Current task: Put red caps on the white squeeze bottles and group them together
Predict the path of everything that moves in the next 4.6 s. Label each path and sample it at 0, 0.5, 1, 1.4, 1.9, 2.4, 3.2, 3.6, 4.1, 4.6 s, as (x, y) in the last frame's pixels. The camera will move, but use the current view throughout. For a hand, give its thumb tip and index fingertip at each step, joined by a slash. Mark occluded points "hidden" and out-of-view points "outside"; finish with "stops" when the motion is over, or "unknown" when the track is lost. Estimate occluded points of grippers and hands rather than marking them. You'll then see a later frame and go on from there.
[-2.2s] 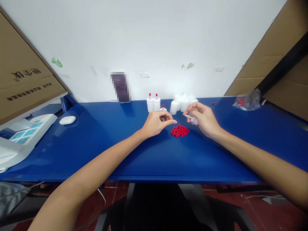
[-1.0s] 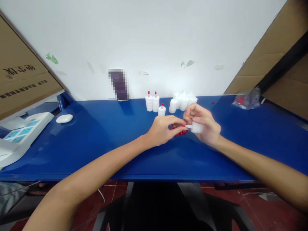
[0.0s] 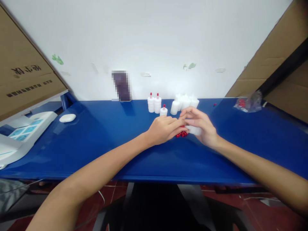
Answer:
white squeeze bottle: (194, 130) (190, 125) (192, 124) (192, 122) (191, 119) (190, 117) (185, 119) (186, 116) (187, 112) (174, 97)
left hand: (186, 130)/(183, 125) (162, 99)/(160, 105) (166, 102)/(165, 102) (173, 118)/(177, 118) (177, 126)/(181, 126) (170, 124)/(173, 125) (181, 123)/(182, 121) (180, 124)/(181, 123) (171, 120)/(170, 121) (170, 122)/(169, 124)
right hand: (186, 121)/(183, 117) (184, 116)/(181, 123) (187, 117)/(186, 122) (186, 113)/(186, 121) (189, 116)/(189, 124) (188, 111)/(185, 120) (180, 125)/(176, 118) (179, 124)/(175, 126) (183, 115)/(182, 112) (172, 86)/(168, 93)

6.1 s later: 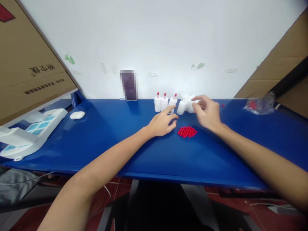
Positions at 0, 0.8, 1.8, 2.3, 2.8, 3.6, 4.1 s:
white squeeze bottle: (181, 107) (179, 108) (181, 111) (181, 113) (183, 114) stops
left hand: (175, 122)/(177, 120) (176, 123)/(177, 125) (177, 123)/(177, 126) (183, 136)/(180, 128) (180, 135)/(180, 129) stops
right hand: (193, 106)/(191, 103) (183, 114)/(180, 103) (188, 106)/(185, 107) (184, 107)/(181, 108) (183, 109)/(182, 105) (184, 109)/(180, 109) (184, 109)/(180, 109)

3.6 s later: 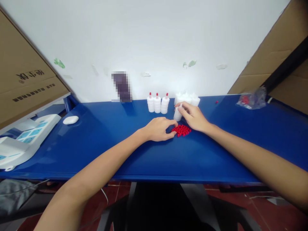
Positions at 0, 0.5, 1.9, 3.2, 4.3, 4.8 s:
left hand: (175, 133)/(176, 129) (175, 133)/(176, 127) (170, 132)/(169, 132) (173, 131)/(165, 131) stops

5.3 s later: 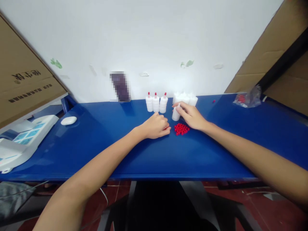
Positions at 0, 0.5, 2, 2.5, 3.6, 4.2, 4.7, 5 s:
white squeeze bottle: (176, 114) (176, 113) (177, 119) (181, 122) (165, 109) (161, 118) (158, 126) (159, 125)
left hand: (170, 128)/(161, 132) (171, 126)/(161, 131) (170, 122)/(166, 126) (173, 125)/(167, 128) (164, 112)/(161, 118) (166, 119)/(159, 124) (166, 114)/(163, 125) (165, 113)/(162, 124)
right hand: (176, 108)/(172, 108) (173, 114)/(170, 112) (170, 123)/(173, 122) (173, 125)/(177, 126) (178, 105)/(178, 117) (178, 108)/(176, 110) (178, 109)/(176, 116) (177, 109)/(176, 117)

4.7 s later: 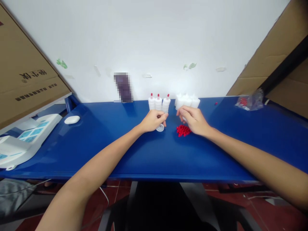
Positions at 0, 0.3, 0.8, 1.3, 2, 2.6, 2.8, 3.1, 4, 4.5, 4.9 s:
white squeeze bottle: (160, 127) (162, 126) (162, 121) (162, 117) stops
left hand: (168, 115)/(165, 126) (167, 114)/(164, 125) (164, 116)/(157, 123) (163, 110)/(162, 118) (163, 115)/(158, 119) (179, 126)/(171, 129) (181, 128)/(172, 128) (182, 129)/(171, 128) (166, 105)/(159, 116) (164, 110)/(153, 117) (169, 114)/(159, 121)
right hand: (180, 110)/(178, 117) (180, 111)/(178, 119) (179, 112)/(178, 121) (178, 113)/(178, 121) (178, 114)/(178, 122) (174, 126)/(172, 118) (172, 127)/(172, 116) (172, 128)/(171, 117) (177, 115)/(175, 114) (179, 112)/(185, 120) (178, 115)/(177, 113)

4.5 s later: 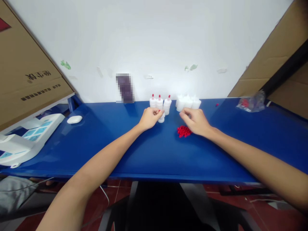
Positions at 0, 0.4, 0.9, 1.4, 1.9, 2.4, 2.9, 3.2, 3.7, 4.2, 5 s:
left hand: (165, 110)/(154, 118) (170, 115)/(160, 122) (182, 131)/(172, 128) (182, 130)/(173, 127) (181, 129)/(174, 129) (161, 102)/(152, 114) (163, 105)/(153, 116) (166, 107)/(156, 117) (173, 109)/(168, 114) (173, 111)/(171, 109) (180, 124)/(181, 122)
right hand: (180, 113)/(186, 121) (179, 116)/(177, 114) (172, 131)/(168, 116) (176, 129)/(166, 118) (175, 128)/(168, 118) (183, 117)/(179, 113) (182, 118)/(178, 114) (181, 116)/(178, 113) (184, 119)/(180, 112) (183, 113)/(179, 110) (180, 120)/(178, 117)

